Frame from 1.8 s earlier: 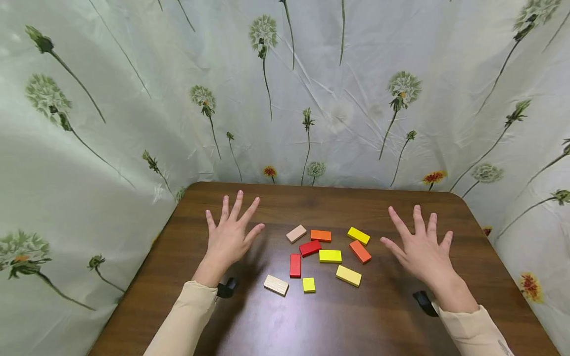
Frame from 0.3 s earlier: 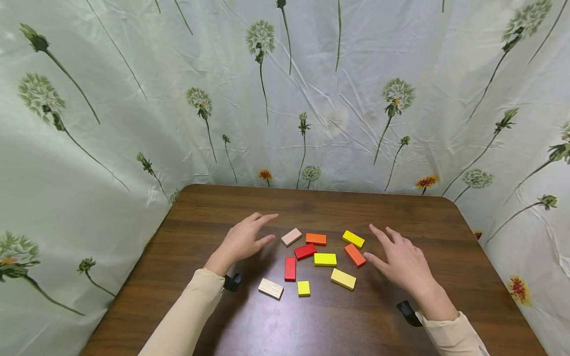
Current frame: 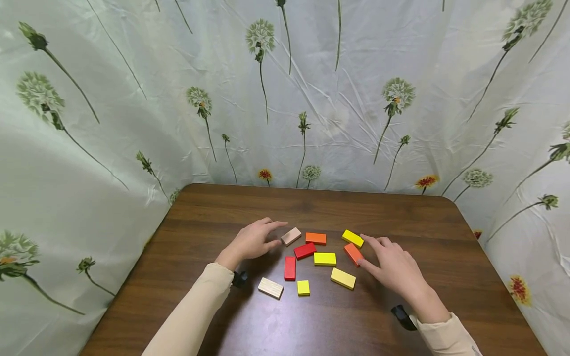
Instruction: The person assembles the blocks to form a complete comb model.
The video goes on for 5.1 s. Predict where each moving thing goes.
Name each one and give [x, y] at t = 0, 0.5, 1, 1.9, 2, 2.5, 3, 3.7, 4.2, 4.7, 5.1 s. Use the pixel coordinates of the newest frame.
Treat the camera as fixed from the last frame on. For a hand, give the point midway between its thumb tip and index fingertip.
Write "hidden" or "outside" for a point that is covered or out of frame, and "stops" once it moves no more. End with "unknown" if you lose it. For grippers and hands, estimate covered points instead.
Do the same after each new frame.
pale pinkish wooden block: [291, 236] [291, 236] [292, 236] [288, 237] [288, 237] [286, 238] [286, 240] [278, 232] [263, 220] stops
left hand: [281, 236] [282, 244] [281, 245] [277, 250] [277, 248] [282, 238] [284, 241] [274, 234] [259, 223] stops
right hand: [358, 252] [349, 268] [342, 275] [342, 276] [342, 276] [327, 279] [310, 286] [307, 288] [299, 288] [281, 285] [273, 292]

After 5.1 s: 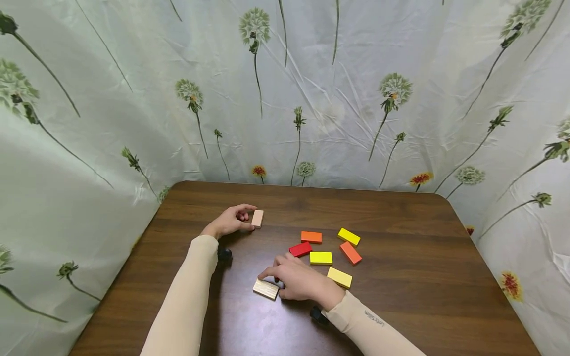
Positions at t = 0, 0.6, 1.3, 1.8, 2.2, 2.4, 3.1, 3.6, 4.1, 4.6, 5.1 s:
light striped wooden block: [265, 289] [264, 292] [262, 287] [262, 286] [265, 271] [265, 260] [265, 241] [262, 237] stops
right hand: [266, 288] [263, 292] [262, 290] [263, 290] [265, 275] [266, 265] [265, 244] [262, 241] [259, 240] stops

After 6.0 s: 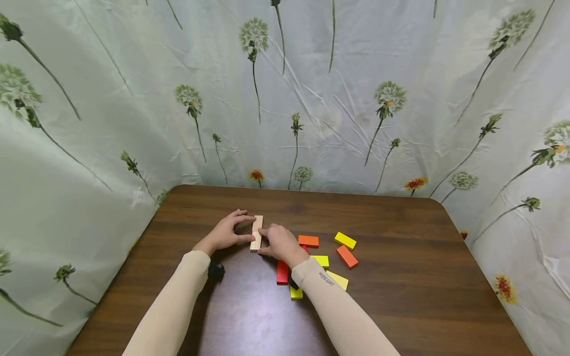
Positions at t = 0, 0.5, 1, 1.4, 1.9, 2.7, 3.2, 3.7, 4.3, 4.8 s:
red rectangular block: [305, 249] [305, 249] [305, 249] [305, 249] [305, 249] [305, 249] [305, 249] hidden hidden [305, 263]
right hand: [254, 242] [254, 242] [257, 243] [256, 245] [262, 248] [275, 263] [279, 273] [282, 276] [290, 276] [292, 276]

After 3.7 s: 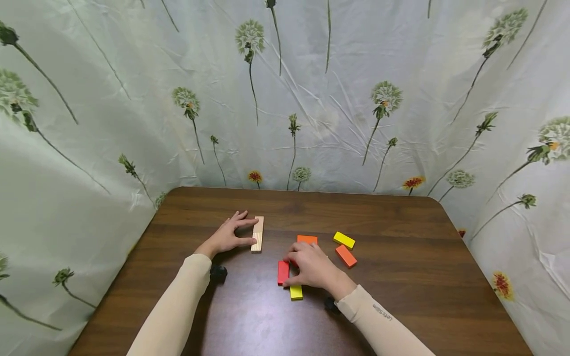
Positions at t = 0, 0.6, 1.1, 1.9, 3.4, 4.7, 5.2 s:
red rectangular block: [283, 273] [291, 273] [290, 273] [274, 263] [258, 267] stops
right hand: [281, 276] [289, 276] [291, 276] [275, 267] [259, 271] stops

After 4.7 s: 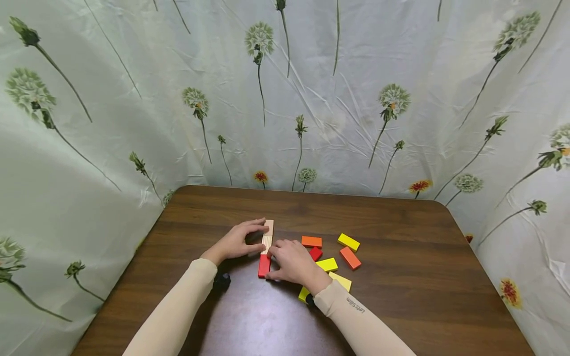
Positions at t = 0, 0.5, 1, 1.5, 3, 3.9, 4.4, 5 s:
right hand: [264, 269] [264, 269] [266, 268] [281, 256] [318, 261] [313, 285] [310, 300] [310, 305]

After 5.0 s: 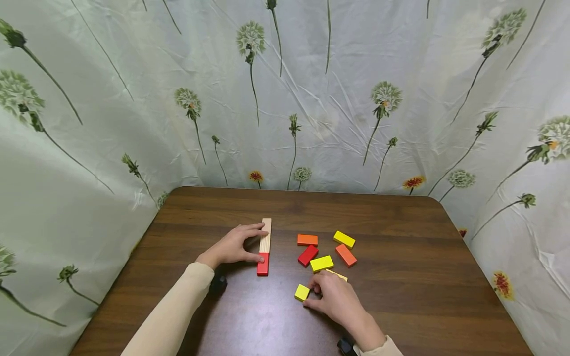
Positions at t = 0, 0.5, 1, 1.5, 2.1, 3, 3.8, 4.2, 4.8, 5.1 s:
small yellow square block: [302, 292] [302, 291] [296, 289] [281, 288] [268, 283] stops
right hand: [306, 303] [305, 302] [300, 297] [285, 294] [272, 288] [268, 281] [269, 281] [269, 282] [276, 270] [291, 254]

